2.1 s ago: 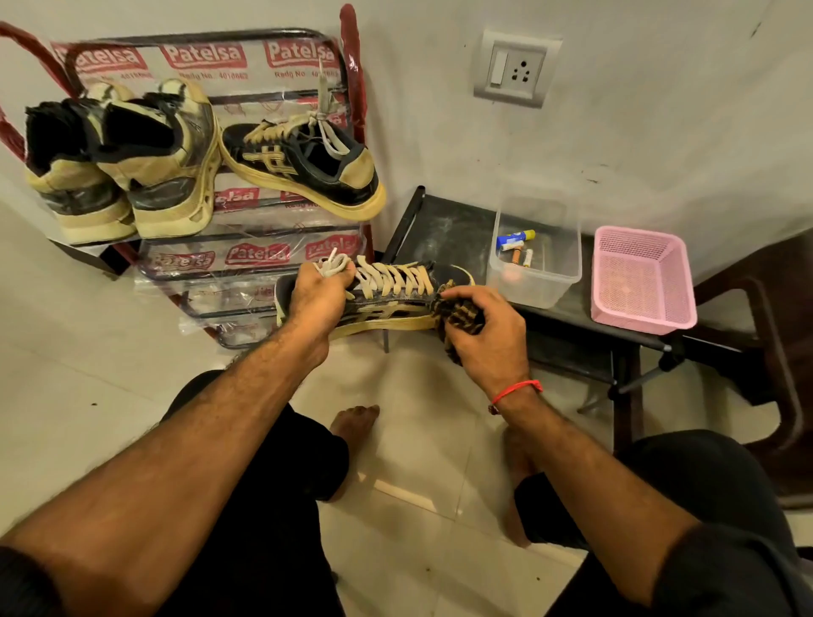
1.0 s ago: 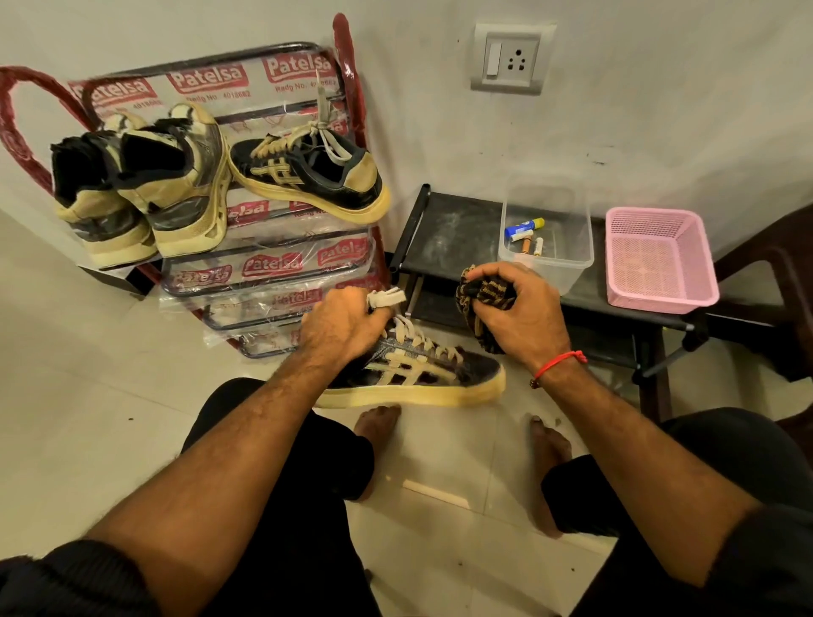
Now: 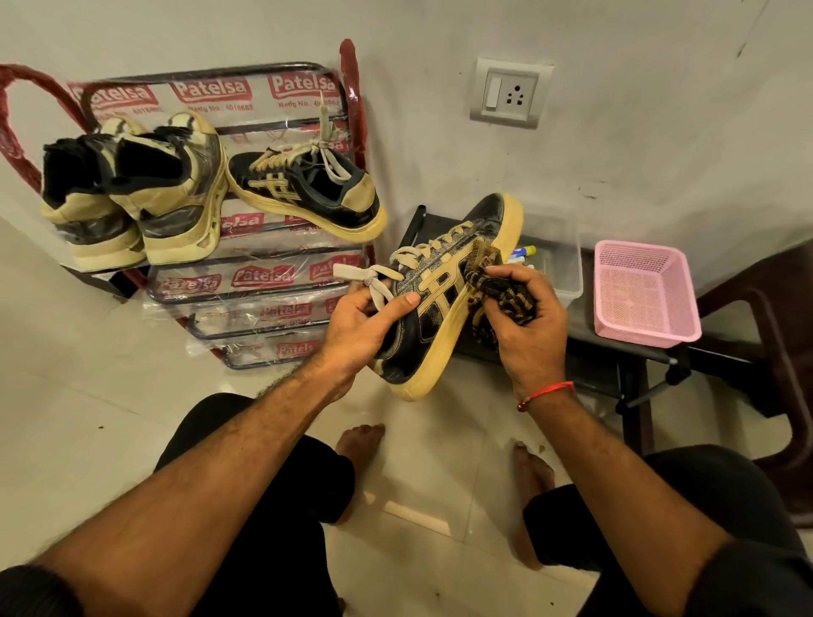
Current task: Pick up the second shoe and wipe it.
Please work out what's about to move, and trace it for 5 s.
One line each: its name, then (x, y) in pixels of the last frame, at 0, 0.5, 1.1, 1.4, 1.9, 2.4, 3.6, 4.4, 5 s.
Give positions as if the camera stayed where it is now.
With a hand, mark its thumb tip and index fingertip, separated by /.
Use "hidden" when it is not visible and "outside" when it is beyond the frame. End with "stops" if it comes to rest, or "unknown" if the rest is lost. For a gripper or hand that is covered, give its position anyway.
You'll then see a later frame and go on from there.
black and cream sneaker: (445, 293) (446, 332) (455, 309) (453, 310) (449, 309) (446, 318) (441, 340) (447, 319) (439, 323)
dark striped cloth: (495, 295) (470, 304) (451, 328) (450, 329) (443, 322) (448, 328) (481, 314) (478, 304) (528, 295)
left hand: (414, 297)/(414, 291) (426, 313)/(429, 304) (415, 308)/(421, 299) (414, 305)/(423, 298) (415, 301)/(425, 292) (412, 301)/(420, 293) (431, 333)/(421, 315) (422, 324)/(417, 286) (412, 314)/(402, 288)
right hand: (484, 301)/(493, 270) (474, 317)/(471, 269) (448, 327)/(446, 294) (444, 329)/(441, 298) (450, 315)/(447, 282) (445, 334)/(437, 305) (470, 322)/(465, 292) (470, 321)/(468, 288) (523, 306)/(522, 274)

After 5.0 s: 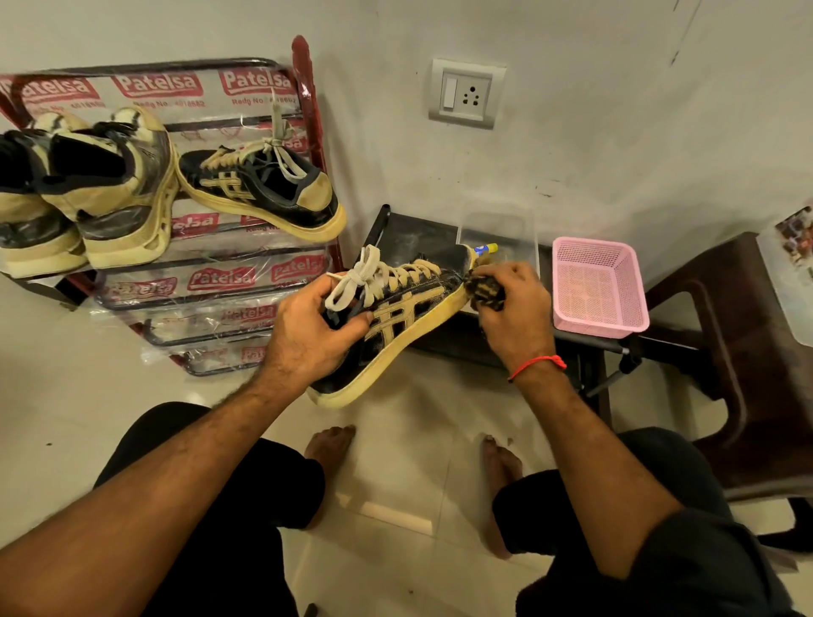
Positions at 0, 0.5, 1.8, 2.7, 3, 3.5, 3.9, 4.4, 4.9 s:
black and cream sneaker: (396, 321) (396, 326) (401, 326) (383, 321) (385, 331) (386, 325) (381, 338) (380, 335) (383, 326)
dark striped cloth: (484, 291) (463, 284) (475, 290) (436, 300) (435, 319) (447, 300) (435, 332) (428, 334) (390, 340)
left hand: (369, 313)/(359, 287) (375, 316)/(361, 297) (379, 315)/(364, 304) (360, 302)/(343, 294) (363, 311)/(346, 303) (364, 308)/(348, 299) (362, 318)/(346, 309) (358, 315)/(344, 306) (359, 303)/(350, 300)
right hand: (480, 302)/(478, 271) (445, 290)/(452, 264) (458, 282)/(468, 264) (424, 325)/(435, 278) (427, 324)/(427, 289) (436, 312)/(438, 267) (428, 322)/(427, 298) (413, 336)/(411, 310) (389, 353)/(379, 323)

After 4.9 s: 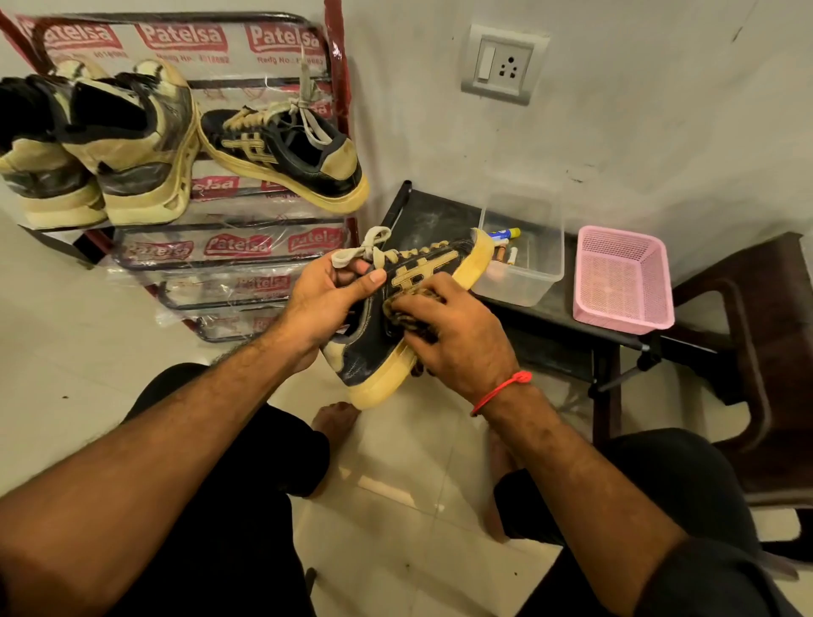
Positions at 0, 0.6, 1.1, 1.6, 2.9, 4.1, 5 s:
black and cream sneaker: (404, 303) (402, 295) (397, 308) (407, 311) (417, 297) (398, 305) (384, 313)
dark striped cloth: (410, 318) (437, 302) (428, 338) (428, 315) (454, 307) (442, 318) (395, 336)
left hand: (381, 277)/(372, 274) (371, 260)/(362, 261) (374, 269)/(366, 270) (390, 274)/(383, 278) (383, 257)/(380, 269) (394, 262)/(380, 293) (400, 264)/(385, 297)
right hand: (409, 330)/(400, 299) (418, 317)/(415, 285) (415, 324)/(405, 301) (407, 308)/(403, 282) (440, 290)/(436, 262) (426, 304)/(412, 278) (387, 346)/(373, 319)

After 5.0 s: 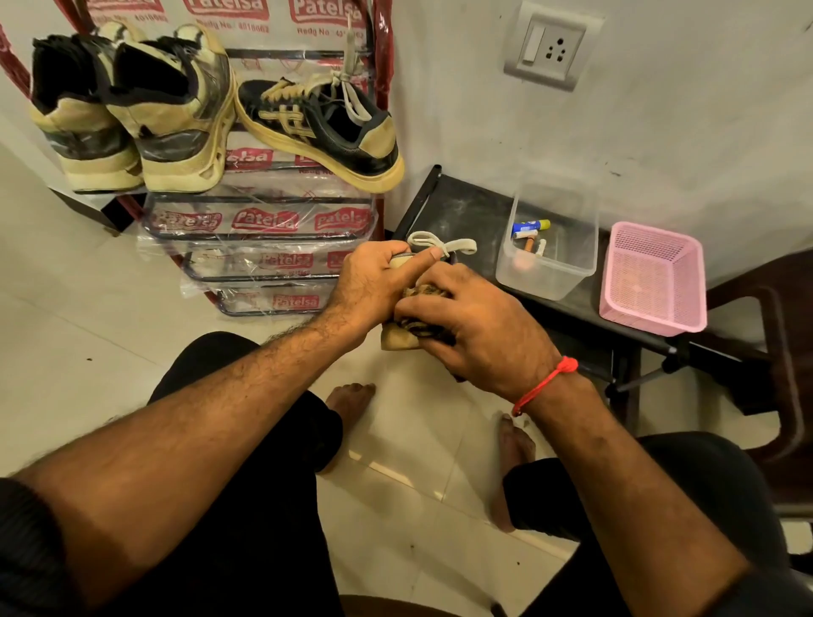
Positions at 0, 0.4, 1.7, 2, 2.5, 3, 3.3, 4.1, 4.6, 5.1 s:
black and cream sneaker: (417, 295) (421, 307) (419, 288) (423, 279) (429, 257) (439, 263) (437, 264) (440, 300) (433, 317) (420, 306)
dark striped cloth: (428, 318) (500, 296) (474, 281) (476, 283) (459, 304) (492, 248) (493, 244) (460, 246) (471, 266) (456, 307)
left hand: (436, 246)/(419, 279) (425, 248)/(422, 284) (441, 233)/(423, 262) (434, 237)/(419, 262) (404, 218)/(418, 241) (458, 253)/(457, 248) (464, 255)/(460, 246) (407, 216)/(421, 225) (402, 220)/(420, 233) (387, 217)/(405, 231)
right hand: (420, 327)/(407, 300) (499, 267)/(487, 251) (465, 263)/(471, 248) (461, 266)/(468, 253) (448, 278)/(453, 263) (488, 236)/(492, 215) (495, 233)/(499, 212) (450, 254)/(454, 224) (465, 252)/(466, 229) (444, 287)/(439, 271)

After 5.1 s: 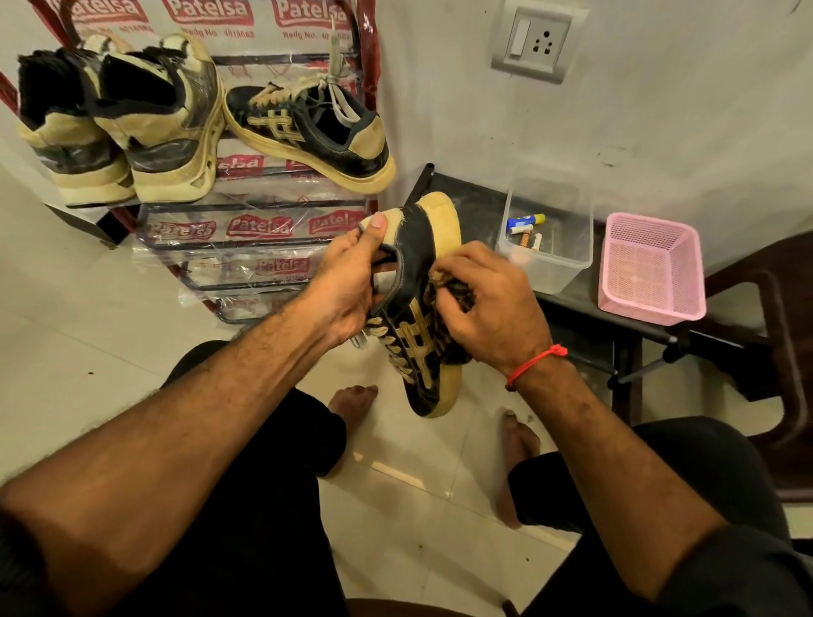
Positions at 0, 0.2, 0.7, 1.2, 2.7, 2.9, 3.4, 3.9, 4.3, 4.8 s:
black and cream sneaker: (417, 305) (426, 313) (413, 303) (416, 266) (388, 254) (380, 254) (383, 282) (388, 295) (381, 281) (388, 261)
dark striped cloth: (452, 305) (463, 271) (404, 320) (401, 324) (423, 320) (416, 332) (408, 320) (407, 325) (431, 334) (449, 314)
left hand: (379, 218)/(398, 231) (395, 224)/(415, 237) (380, 228)/(401, 243) (365, 207)/(387, 220) (337, 202)/(359, 212) (306, 199)/(334, 208) (332, 232)/(358, 241) (348, 251)/(372, 259) (335, 244)/(363, 248) (315, 231)/(340, 227)
right hand: (439, 285)/(433, 270) (451, 252)/(450, 235) (400, 311)/(394, 288) (394, 313)/(393, 299) (420, 320)/(409, 296) (414, 337)/(405, 317) (414, 314)/(411, 290) (409, 314)/(407, 294) (414, 315)/(413, 302) (441, 312)/(443, 288)

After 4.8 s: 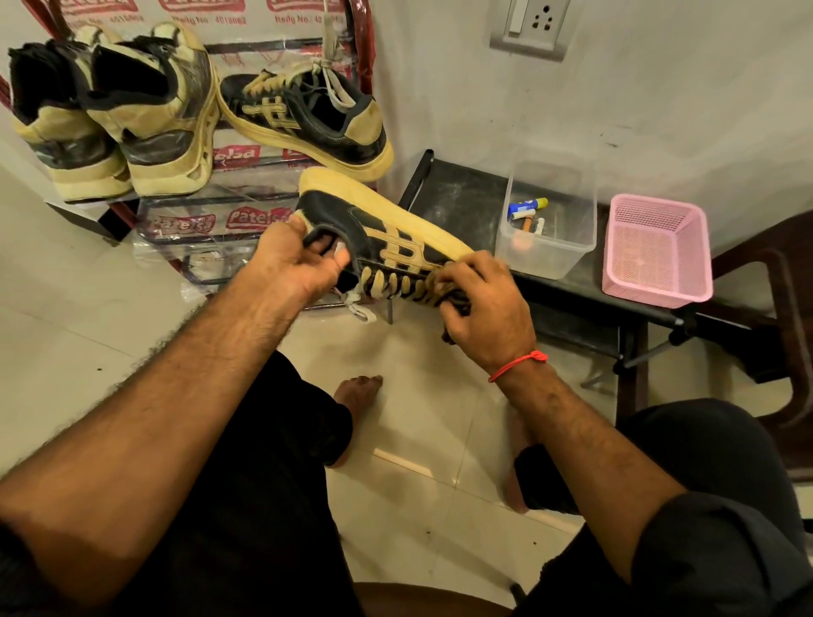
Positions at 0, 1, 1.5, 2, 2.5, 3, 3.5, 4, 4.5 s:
black and cream sneaker: (387, 248) (411, 252) (399, 253) (397, 223) (409, 237) (402, 246) (406, 240) (435, 236) (437, 260)
dark striped cloth: (450, 300) (506, 275) (451, 278) (501, 272) (494, 264) (468, 288) (466, 273) (433, 283) (452, 279)
left hand: (313, 219)/(338, 215) (404, 227)/(393, 232) (385, 211)/(393, 220) (374, 198)/(383, 200) (385, 205)/(396, 202) (380, 207)/(392, 207) (380, 203)/(392, 211) (399, 250)/(419, 253) (402, 261)/(410, 249)
right hand: (443, 299)/(443, 274) (487, 259)/(505, 221) (464, 280)/(453, 251) (505, 255)/(504, 246) (491, 245)/(491, 224) (462, 270)/(461, 238) (465, 256)/(470, 227) (430, 278)/(430, 235) (467, 258)/(470, 229)

